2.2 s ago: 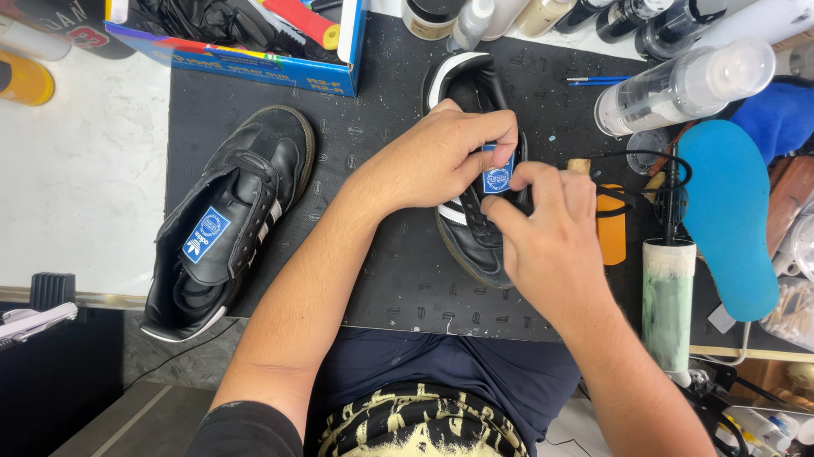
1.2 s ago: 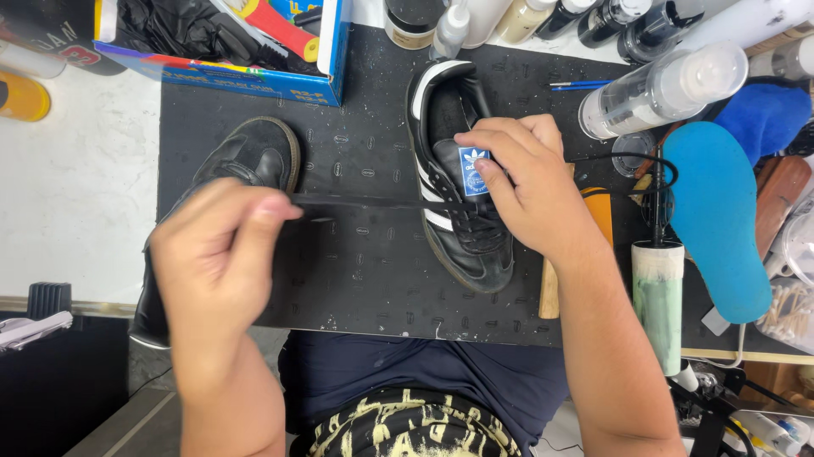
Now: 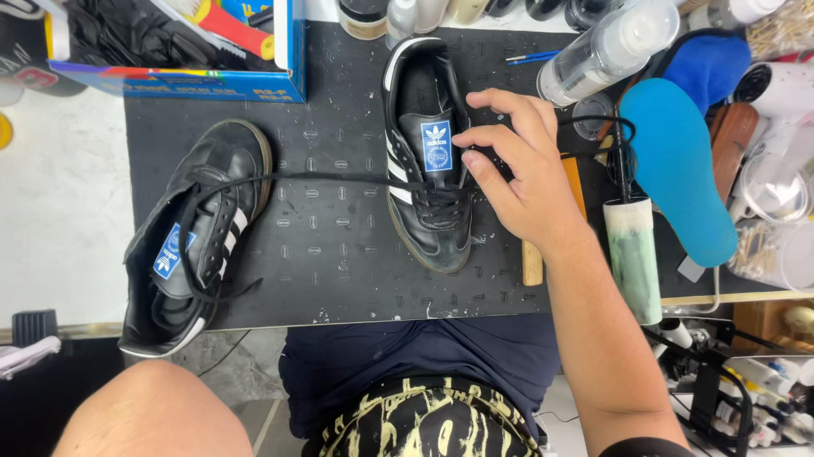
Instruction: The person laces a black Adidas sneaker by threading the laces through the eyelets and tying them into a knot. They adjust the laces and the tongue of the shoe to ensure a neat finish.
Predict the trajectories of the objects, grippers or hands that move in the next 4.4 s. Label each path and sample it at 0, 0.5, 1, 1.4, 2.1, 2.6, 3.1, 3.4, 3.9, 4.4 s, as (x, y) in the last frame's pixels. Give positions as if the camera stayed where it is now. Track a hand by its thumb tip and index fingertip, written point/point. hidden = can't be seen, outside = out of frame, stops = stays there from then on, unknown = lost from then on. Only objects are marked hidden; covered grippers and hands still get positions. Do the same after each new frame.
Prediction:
black shoelace: (394, 185) (394, 185) (394, 185) (394, 185) (387, 196) (413, 180) (410, 181) (417, 179) (416, 193) (418, 194)
left hand: (192, 312)/(192, 301) (235, 345)/(229, 326) (214, 330)/(201, 308) (162, 350)/(135, 338) (298, 216)/(291, 211) (387, 197)/(377, 167) (372, 191)/(360, 185) (364, 215)/(353, 206) (394, 205)/(390, 184) (393, 197)/(384, 189)
right hand: (470, 163)/(461, 145) (443, 126)/(427, 108) (459, 128)/(447, 109) (442, 169)/(440, 154) (442, 205)/(442, 202) (431, 200)/(432, 169) (422, 206)/(419, 177) (428, 200)/(429, 190) (447, 197)/(443, 191) (429, 176)/(427, 171)

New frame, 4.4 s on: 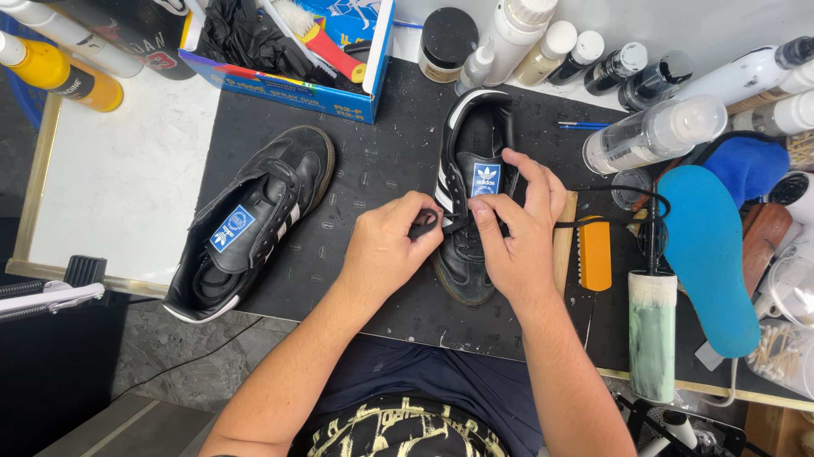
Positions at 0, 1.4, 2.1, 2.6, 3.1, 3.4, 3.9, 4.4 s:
black Adidas sneaker with white stripes: (474, 197) (487, 191) (455, 203) (456, 203) (455, 203) (455, 203) (454, 201) (463, 206)
black shoelace: (455, 226) (519, 211) (541, 230) (469, 226) (464, 233) (463, 233) (481, 222) (497, 222)
left hand: (437, 220)/(432, 212) (474, 200)/(475, 192) (433, 201)/(429, 197) (433, 233)/(430, 222) (430, 233)/(421, 225) (441, 228)/(432, 215) (474, 178)/(465, 161) (499, 187)/(487, 177)
right hand: (473, 210)/(472, 205) (640, 203)/(633, 202) (765, 231)/(772, 225) (488, 238)/(498, 224) (481, 202)/(499, 223) (491, 195)/(507, 217) (521, 195)/(533, 217) (573, 196)/(570, 219)

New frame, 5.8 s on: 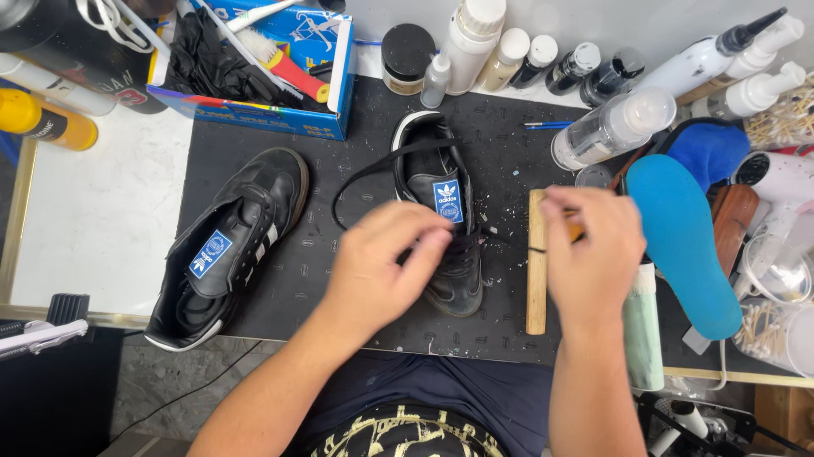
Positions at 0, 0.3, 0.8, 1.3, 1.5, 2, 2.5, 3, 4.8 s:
black Adidas sneaker with white stripes: (438, 213) (438, 213) (438, 213) (430, 220) (437, 220) (453, 237) (451, 237) (440, 217) (439, 214)
black shoelace: (477, 235) (452, 233) (387, 268) (429, 247) (441, 250) (468, 268) (467, 264) (456, 250) (506, 235)
left hand: (443, 236)/(445, 224) (445, 244)/(454, 224) (103, 185)/(131, 170) (425, 255)/(425, 245) (431, 254)/(428, 246) (452, 268)/(454, 259) (448, 264)/(455, 184) (440, 246)/(443, 204) (459, 225)/(456, 206)
right hand: (543, 207)/(551, 202) (450, 252)/(457, 241) (453, 288)/(454, 278) (441, 211)/(429, 171) (438, 209)/(439, 181) (462, 223)/(464, 207) (474, 221)/(469, 194) (470, 245)/(471, 226) (770, 257)/(788, 239)

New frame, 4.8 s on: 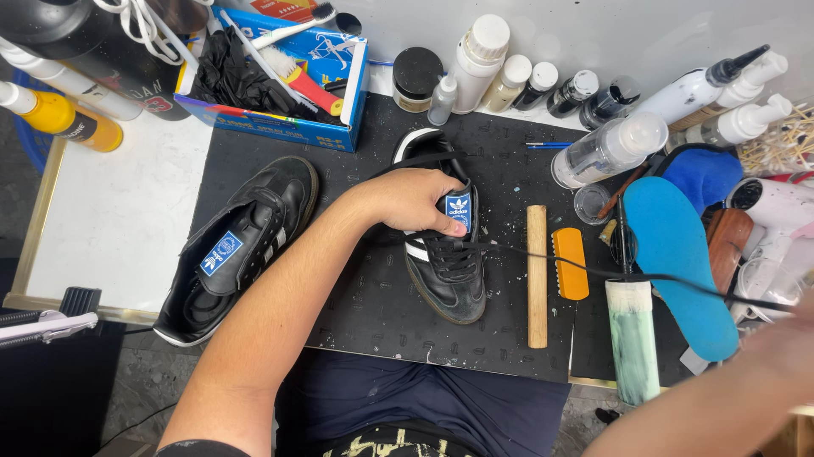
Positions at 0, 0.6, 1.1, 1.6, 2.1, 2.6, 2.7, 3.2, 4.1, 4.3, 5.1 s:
black Adidas sneaker with white stripes: (443, 226) (440, 224) (440, 228) (440, 226) (440, 225) (443, 224) (442, 221) (450, 225) (452, 222) (456, 226) (460, 232)
black shoelace: (509, 250) (466, 247) (473, 248) (466, 252) (469, 247) (468, 251) (470, 248) (489, 247) (483, 238) (480, 242) (480, 247)
left hand: (461, 237)/(459, 220) (458, 234)/(454, 216) (454, 237)/(450, 217) (440, 251)/(446, 222) (438, 252)/(447, 222) (443, 245)/(450, 217) (445, 244)/(450, 218) (465, 214)/(455, 190) (469, 243)/(468, 227) stops
right hand: (770, 276)/(788, 258) (489, 243)/(490, 238) (497, 241)/(503, 245) (479, 239)/(484, 251) (474, 252)/(477, 244) (482, 254)/(487, 249) (487, 252)/(488, 244) (539, 251)/(540, 235) (495, 237)/(500, 232) (493, 238)/(496, 236) (491, 240)/(498, 227)

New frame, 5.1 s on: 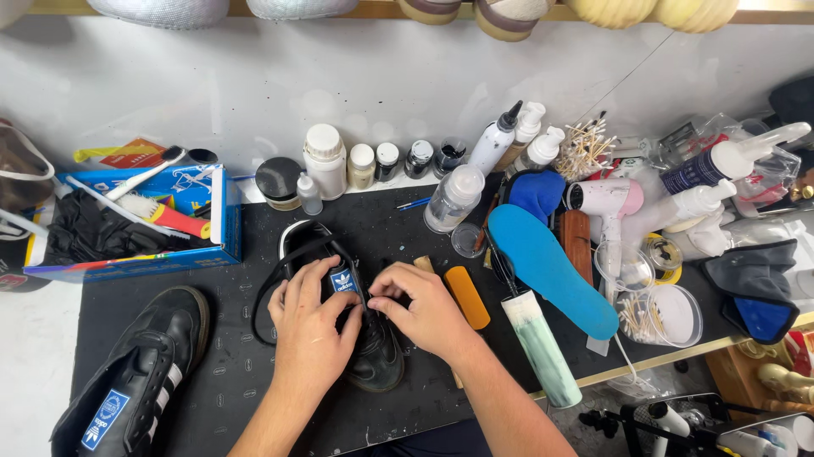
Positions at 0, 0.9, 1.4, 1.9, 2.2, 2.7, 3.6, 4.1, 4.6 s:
black Adidas sneaker with white stripes: (343, 305) (308, 312) (313, 310) (317, 312) (318, 315) (317, 310) (330, 301) stops
black shoelace: (366, 311) (261, 315) (257, 320) (255, 314) (261, 316) (279, 331) (351, 328) (347, 320) (345, 312)
left hand: (359, 312)/(354, 300) (118, 304)/(125, 303) outside outside outside (185, 277)/(175, 263) (345, 300)/(328, 267) (336, 301)/(322, 299) (343, 293)/(323, 296)
right hand: (371, 302)/(373, 289) (341, 304)/(331, 302) (352, 304)/(343, 304) (356, 307)/(345, 305) (358, 308)/(347, 307) (358, 306)/(341, 297) (347, 357)/(367, 276) (347, 357)/(365, 279) (364, 302)/(351, 276)

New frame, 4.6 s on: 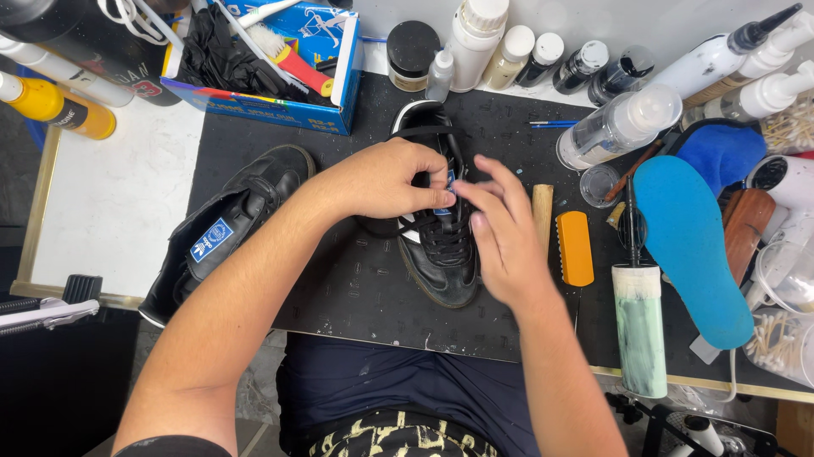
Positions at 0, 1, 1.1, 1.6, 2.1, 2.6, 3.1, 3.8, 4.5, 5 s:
black shoelace: (443, 223) (437, 223) (437, 220) (408, 203) (426, 221) (475, 218) (411, 237) (420, 233) (422, 238) (456, 214)
left hand: (450, 204)/(427, 199) (449, 170)/(426, 176) (437, 162)/(414, 165) (380, 152)/(353, 159) (336, 212)/(325, 220) (325, 256)/(322, 253) (360, 212)/(362, 192) (405, 234)/(400, 211) (412, 223)/(415, 204) (405, 203)/(410, 204)
right hand: (469, 222)/(465, 188) (464, 222)/(466, 214) (465, 223)/(465, 213) (414, 247)/(413, 229) (481, 246)/(484, 224) (727, 154)/(728, 165) (425, 244)/(428, 227) (429, 228)/(421, 214) (432, 224)/(427, 215) (556, 170)/(544, 167)

